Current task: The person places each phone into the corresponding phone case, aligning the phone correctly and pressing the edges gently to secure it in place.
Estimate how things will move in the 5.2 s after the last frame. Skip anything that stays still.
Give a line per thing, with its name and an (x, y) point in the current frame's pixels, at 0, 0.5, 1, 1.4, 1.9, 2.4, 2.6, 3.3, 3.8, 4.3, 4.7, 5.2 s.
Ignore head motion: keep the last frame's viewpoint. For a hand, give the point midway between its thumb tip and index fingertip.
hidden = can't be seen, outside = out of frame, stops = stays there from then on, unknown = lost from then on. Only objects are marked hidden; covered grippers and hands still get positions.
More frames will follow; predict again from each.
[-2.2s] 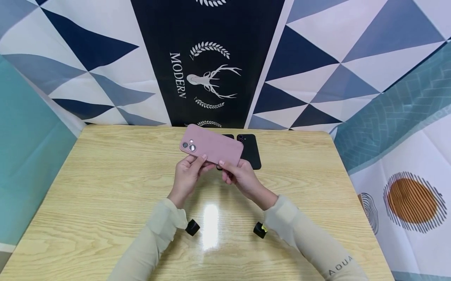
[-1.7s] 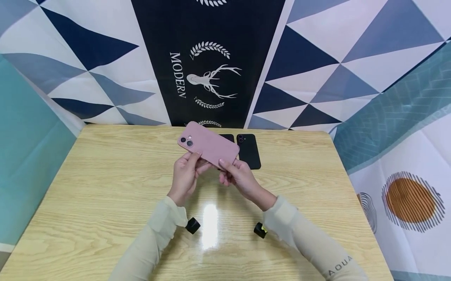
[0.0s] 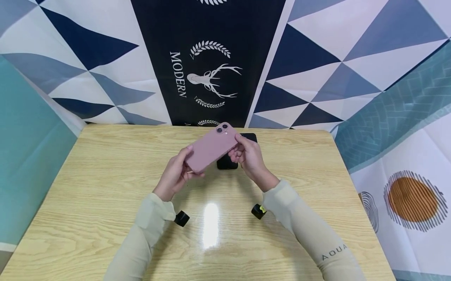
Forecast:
phone in pink case: (211, 148) (208, 140) (208, 141) (208, 141) (212, 142) (217, 144) (219, 144) (228, 144) (229, 145) (232, 144) (229, 148) (221, 142)
left hand: (205, 149) (204, 154) (202, 154) (202, 152) (203, 154) (206, 154) (208, 155) (213, 156) (214, 158) (217, 159) (217, 159) (213, 157)
right hand: (241, 140) (242, 143) (244, 145) (243, 145) (238, 149) (232, 155) (228, 157) (230, 159) (228, 158) (224, 159) (223, 164) (244, 147)

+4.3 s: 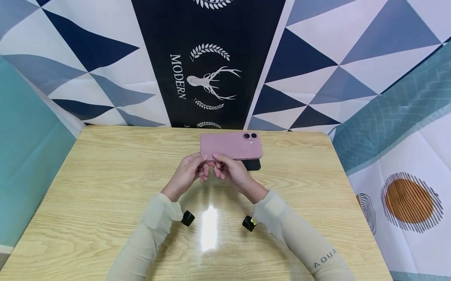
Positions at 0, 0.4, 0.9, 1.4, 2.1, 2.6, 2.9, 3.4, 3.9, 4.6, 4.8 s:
phone in pink case: (231, 146) (228, 149) (220, 144) (217, 158) (209, 157) (201, 152) (199, 151) stops
left hand: (217, 160) (216, 161) (212, 158) (203, 158) (204, 161) (197, 156) stops
right hand: (224, 161) (222, 165) (243, 148) (240, 156) (230, 154) (221, 151) (220, 150) (217, 149) stops

